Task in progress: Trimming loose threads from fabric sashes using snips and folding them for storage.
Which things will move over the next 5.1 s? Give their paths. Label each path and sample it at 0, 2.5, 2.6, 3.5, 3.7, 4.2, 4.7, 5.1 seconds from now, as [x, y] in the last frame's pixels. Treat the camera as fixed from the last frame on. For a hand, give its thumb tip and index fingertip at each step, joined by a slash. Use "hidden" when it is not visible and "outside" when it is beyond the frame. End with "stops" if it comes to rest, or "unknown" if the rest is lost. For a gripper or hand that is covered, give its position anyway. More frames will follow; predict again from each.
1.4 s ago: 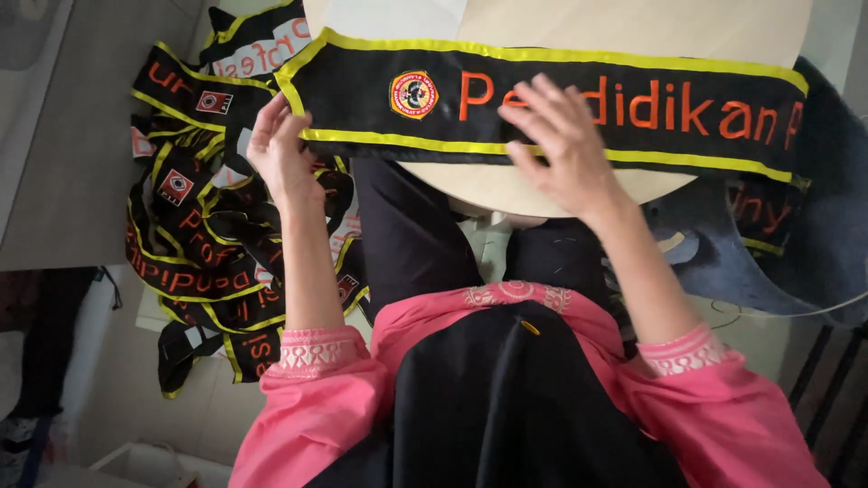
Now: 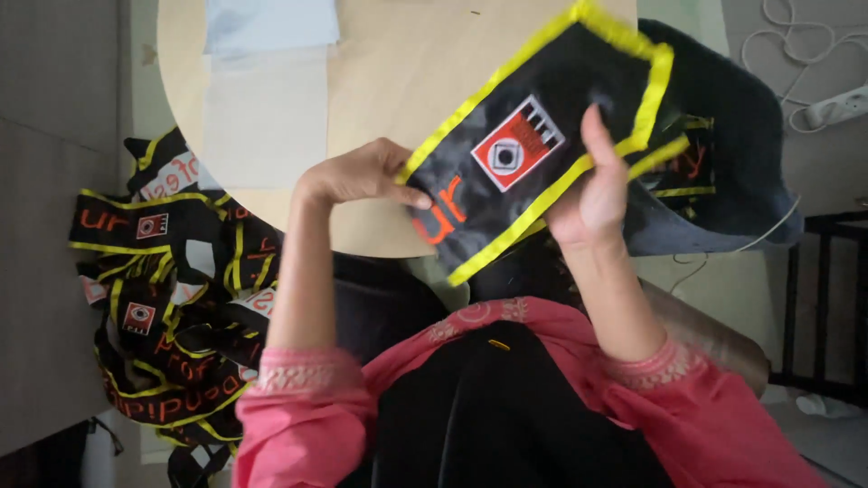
black sash with yellow trim and orange lettering: [522, 149] [380, 129] [395, 121] [451, 139] [449, 135] [457, 120] [555, 60] [538, 93]
left hand: [431, 210]/[436, 187] [303, 140]/[311, 122] [314, 141]/[316, 134] [356, 154]/[323, 150] [328, 157]/[291, 153] [383, 134]/[277, 78] [500, 118]/[460, 124] [516, 103]/[504, 103]
right hand: [585, 100]/[546, 95] [380, 15]/outside unknown

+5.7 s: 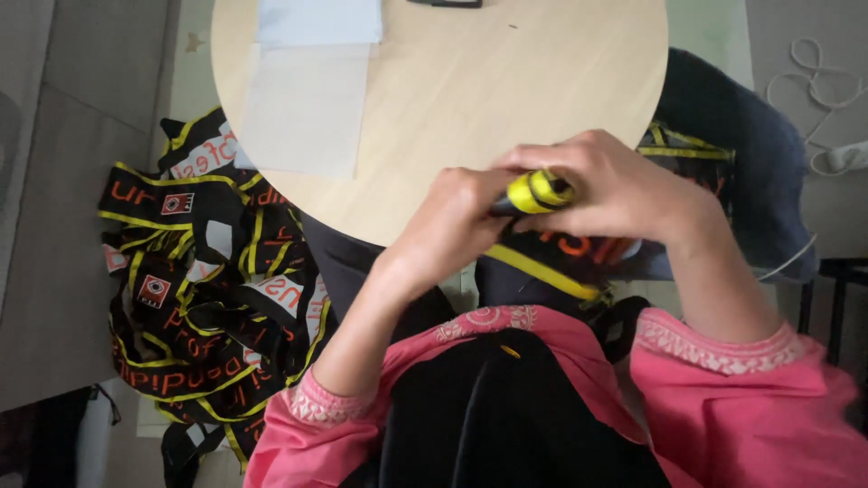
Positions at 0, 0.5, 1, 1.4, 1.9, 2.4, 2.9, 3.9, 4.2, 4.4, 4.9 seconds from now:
black sash with yellow trim and orange lettering: [556, 230] [496, 161] [520, 177] [534, 115] [537, 109] [617, 109] [619, 112] [592, 142] [581, 145] [582, 148] [576, 153]
clear plastic bag: [306, 111] [306, 111] [306, 111] [306, 111] [315, 105] [501, 210] [450, 165] [400, 160] [408, 158] stops
left hand: [537, 215]/[531, 202] [462, 150]/[451, 146] [401, 154]/[423, 142] [357, 159]/[357, 136] [358, 109]/[363, 98] [497, 175]/[500, 173] [351, 124]/[337, 82] [458, 168]/[460, 155] [473, 174]/[462, 163] [454, 168]/[457, 159] [444, 166]/[448, 138]
right hand: [529, 231]/[494, 168] [531, 144]/[524, 130] [577, 195]/[553, 156] [559, 152]/[571, 140] [555, 154]/[569, 143] [622, 149]/[635, 144] [631, 154]/[666, 149] [612, 186]/[648, 174] [598, 196]/[636, 181] [600, 195]/[636, 181] [592, 200]/[627, 187]

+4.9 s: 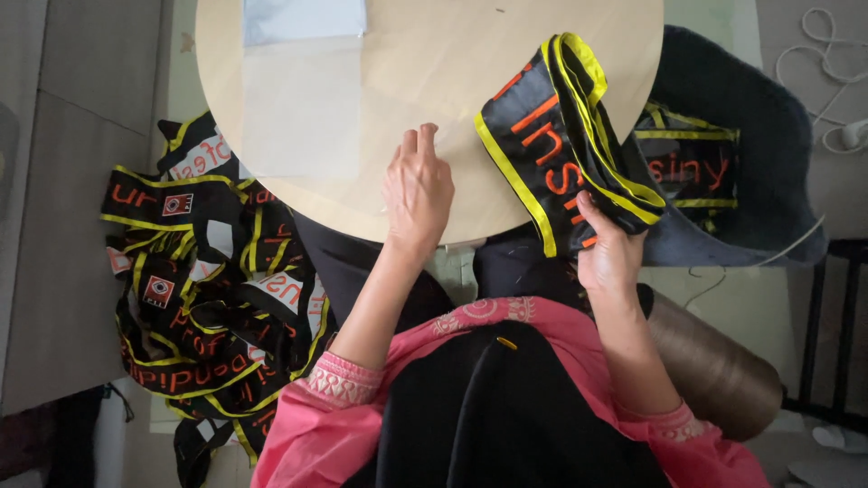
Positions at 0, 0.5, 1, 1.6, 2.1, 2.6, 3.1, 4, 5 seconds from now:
black sash with yellow trim and orange lettering: [563, 142] [554, 152] [560, 159] [561, 174] [590, 169] [600, 165] [582, 178] [569, 198] [550, 217]
clear plastic bag: [387, 149] [384, 129] [409, 99] [418, 121] [416, 129] [403, 138] [404, 143] [416, 157] [402, 159]
left hand: [430, 161]/[432, 132] [436, 142]/[437, 129] [454, 143]/[437, 123] [474, 175]/[475, 179] [469, 179]/[482, 177] [490, 171]/[484, 163] [480, 172]/[481, 168] [467, 171]/[474, 154] [481, 168]/[480, 172]
right hand: [581, 191]/[617, 176] [572, 199]/[608, 186] [575, 212]/[611, 192] [570, 219]/[606, 212] [595, 221]/[623, 219] [604, 216]/[629, 211] [592, 229]/[615, 220] [588, 242]/[613, 230] [571, 254]/[588, 233]

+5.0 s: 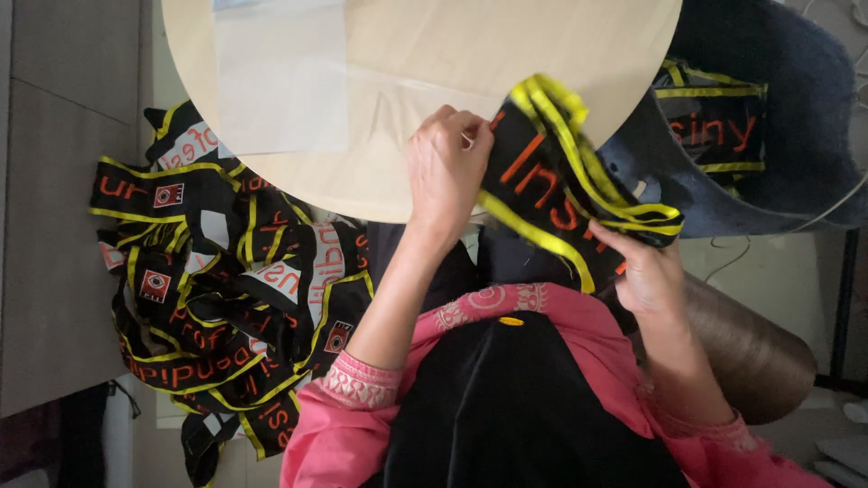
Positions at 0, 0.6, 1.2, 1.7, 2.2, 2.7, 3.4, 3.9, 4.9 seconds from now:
black sash with yellow trim and orange lettering: [563, 183] [547, 231] [532, 163] [549, 131] [534, 97] [506, 82] [483, 89] [481, 72] [485, 71]
clear plastic bag: [393, 122] [400, 119] [451, 61] [510, 34] [514, 67] [506, 82] [483, 93] [482, 79] [486, 77]
left hand: [483, 130]/[482, 135] [529, 142]/[528, 152] [466, 112]/[434, 106] [533, 103]/[521, 106] [564, 125]/[535, 120] [559, 151]/[531, 138] [498, 247]/[497, 201] [471, 217]/[466, 215] [414, 184]/[391, 137]
right hand: [588, 224]/[608, 199] [557, 249]/[545, 230] [575, 249]/[560, 217] [562, 196]/[576, 181] [548, 172]/[556, 169] [545, 145]/[556, 160] [545, 207]/[529, 176] [494, 194]/[476, 140] [435, 200]/[453, 194]

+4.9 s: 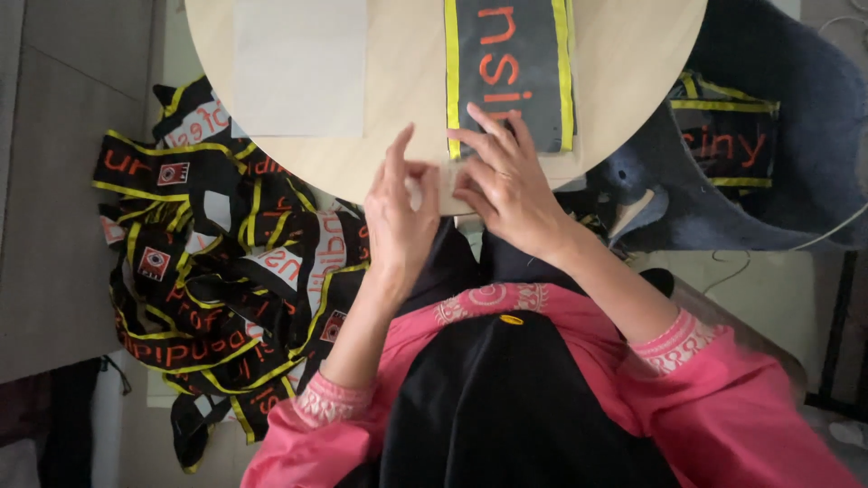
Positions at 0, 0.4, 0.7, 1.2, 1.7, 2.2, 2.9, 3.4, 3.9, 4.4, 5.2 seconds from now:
black sash with yellow trim and orange lettering: [509, 65] [513, 64] [517, 63] [513, 66] [513, 61] [513, 62] [523, 75] [523, 77] [517, 87] [543, 71] [609, 75]
clear plastic bag: [509, 70] [513, 71] [517, 70] [513, 72] [514, 67] [513, 69] [523, 82] [523, 82] [517, 87] [543, 71] [609, 75]
left hand: [429, 173]/[409, 125] [457, 169]/[419, 115] [454, 172]/[404, 113] [458, 163]/[407, 97] [453, 165]/[404, 101] [448, 167]/[405, 100] [423, 165]/[419, 109] [471, 211]/[472, 191] [472, 175]/[465, 176] [437, 188]/[400, 154] [469, 162]/[439, 168]
right hand: [448, 192]/[467, 186] [465, 177]/[474, 168] [460, 177]/[475, 167] [457, 191]/[476, 187] [456, 172]/[466, 160] [458, 177]/[473, 174] [586, 236]/[599, 243] [541, 202]/[533, 194] [561, 159]/[575, 161] [478, 199]/[491, 121] [541, 166]/[544, 122]

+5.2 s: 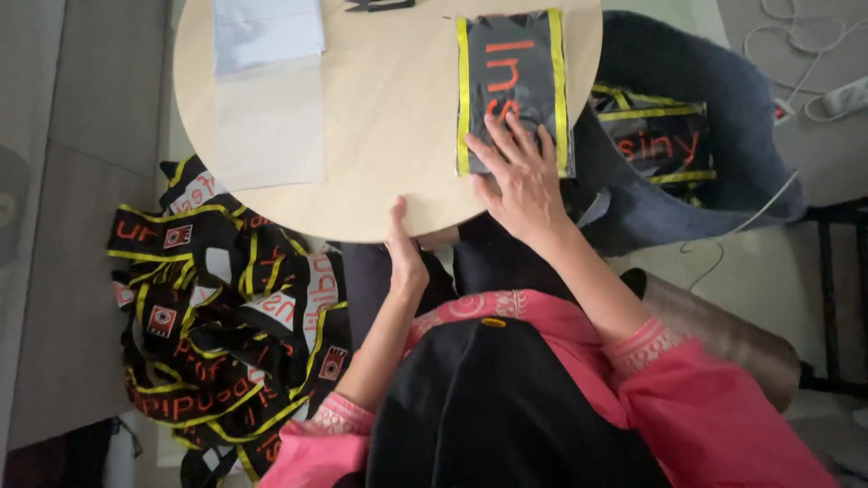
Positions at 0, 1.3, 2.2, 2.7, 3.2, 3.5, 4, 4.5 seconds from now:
black sash with yellow trim and orange lettering: [513, 92] [645, 145] stops
clear plastic bag: [513, 92] [645, 145] stops
black sash with white-backed lettering: [321, 291] [321, 291] [321, 291] [321, 291] [296, 275] [210, 280] [308, 194] [348, 158]
left hand: [401, 177]/[390, 190] [437, 290]/[427, 304] [433, 198]/[420, 164] [247, 266]/[234, 257] [294, 268]/[294, 278] [194, 238]/[207, 241] [177, 210]/[195, 182] [276, 135]/[260, 117]
right hand: [472, 175]/[465, 137] [458, 156]/[454, 115] [395, 157]/[392, 144] [322, 217]/[315, 192] [318, 219]/[313, 192] [300, 249]/[279, 193] [415, 72]/[418, 33] [484, 140]/[460, 110]

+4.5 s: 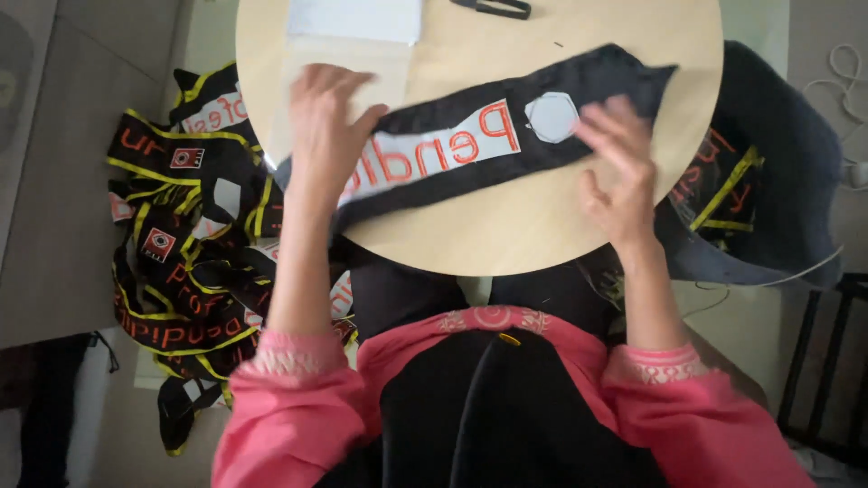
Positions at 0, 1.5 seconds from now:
black sash with white-backed lettering: [441, 146] [430, 220]
left hand: [373, 105]/[363, 82] [304, 183]/[242, 191]
right hand: [594, 167]/[581, 131] [631, 228]/[659, 217]

